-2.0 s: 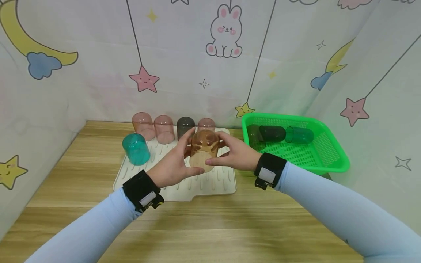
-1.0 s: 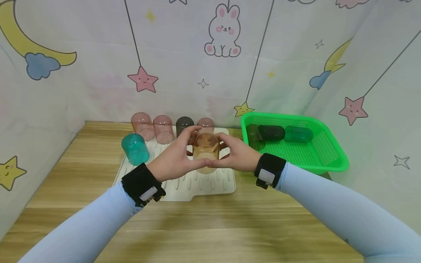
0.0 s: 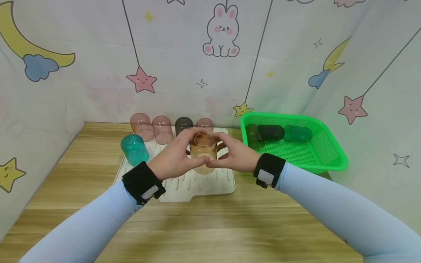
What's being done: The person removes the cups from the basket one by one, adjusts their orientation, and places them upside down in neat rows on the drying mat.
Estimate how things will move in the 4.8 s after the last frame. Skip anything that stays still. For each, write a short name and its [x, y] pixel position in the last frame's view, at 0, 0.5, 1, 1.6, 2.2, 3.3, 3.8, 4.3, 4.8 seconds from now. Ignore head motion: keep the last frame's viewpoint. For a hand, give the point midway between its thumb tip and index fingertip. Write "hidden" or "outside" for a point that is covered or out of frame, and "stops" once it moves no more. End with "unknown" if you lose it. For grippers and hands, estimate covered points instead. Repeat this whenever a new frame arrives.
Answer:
amber translucent cup: [203, 152] [191, 146] [175, 142] [168, 144] [164, 148] [162, 149] stops
left hand: [204, 145] [189, 138] [173, 134] [165, 135] [161, 139] [159, 141] [159, 139] [159, 135] [165, 138]
right hand: [203, 151] [207, 145] [208, 147] [209, 148] [209, 148] [209, 149] [209, 149] [211, 145] [227, 137]

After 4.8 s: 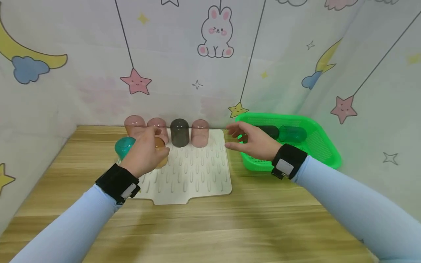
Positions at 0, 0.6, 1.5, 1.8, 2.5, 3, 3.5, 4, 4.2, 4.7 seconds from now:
left hand: [160, 140] [167, 143] [167, 146] [166, 146] [169, 147] [169, 148] stops
right hand: [222, 138] [246, 124] [254, 127] [252, 129] [249, 133] [247, 134] [246, 133] [246, 134] [247, 135] [250, 136]

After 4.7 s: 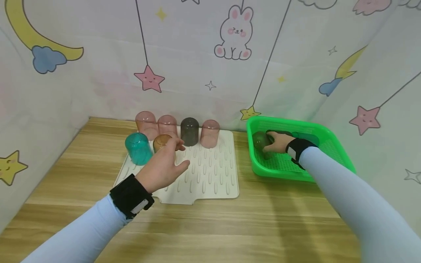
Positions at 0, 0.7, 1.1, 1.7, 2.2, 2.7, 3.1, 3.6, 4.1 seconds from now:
amber translucent cup: [262, 145] [271, 134] [267, 128] [247, 134] [227, 145] [213, 152] [209, 154] [209, 156] [208, 159]
left hand: [183, 151] [185, 151] [185, 151] [186, 149] [191, 148] [195, 147] [201, 149] [202, 150] [202, 152]
right hand: [262, 140] [269, 131] [267, 125] [249, 134] [230, 145] [214, 151] [209, 153] [208, 156] [214, 150]

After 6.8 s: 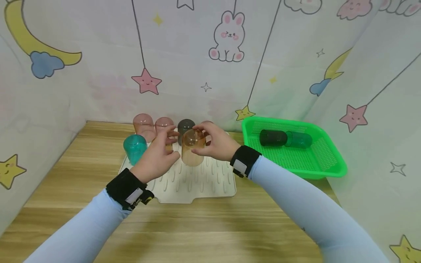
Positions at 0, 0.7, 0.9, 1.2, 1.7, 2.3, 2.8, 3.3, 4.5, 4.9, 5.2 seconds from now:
amber translucent cup: [193, 148] [188, 149] [187, 150] stops
left hand: [174, 139] [168, 133] [167, 133] [168, 134] [168, 135] [169, 135] [171, 136] [178, 138] [178, 142] stops
right hand: [189, 140] [184, 141] [184, 143] [183, 145] [182, 146] [182, 146] [184, 143] [211, 140] [266, 129] [268, 134] [269, 135]

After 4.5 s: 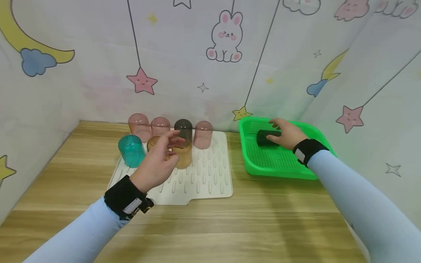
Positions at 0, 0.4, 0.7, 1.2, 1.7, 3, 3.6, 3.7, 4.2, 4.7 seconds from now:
dark gray translucent cup: [270, 138] [270, 138] [268, 137] [266, 137] [266, 144] [270, 138] [252, 143] [248, 145] [226, 161] [216, 169]
right hand: [264, 130] [265, 134] [266, 136] [264, 139] [263, 144] [264, 138] [245, 143] [240, 145] [219, 159] [208, 167]

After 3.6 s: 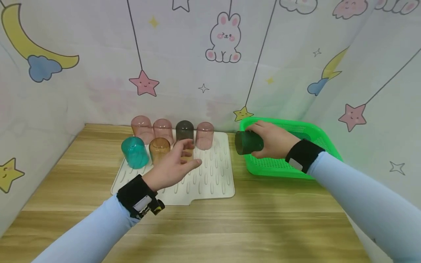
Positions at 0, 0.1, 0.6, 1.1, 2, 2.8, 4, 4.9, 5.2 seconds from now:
dark gray translucent cup: [249, 142] [244, 144] [222, 159] [213, 167] [212, 160] [211, 156] [215, 157] [221, 158] [223, 156]
left hand: [194, 150] [195, 151] [198, 153] [203, 161] [196, 160] [196, 161] [204, 155] [220, 149] [221, 147]
right hand: [245, 143] [240, 145] [219, 159] [209, 167] [211, 154] [213, 148] [214, 155] [219, 156] [222, 154]

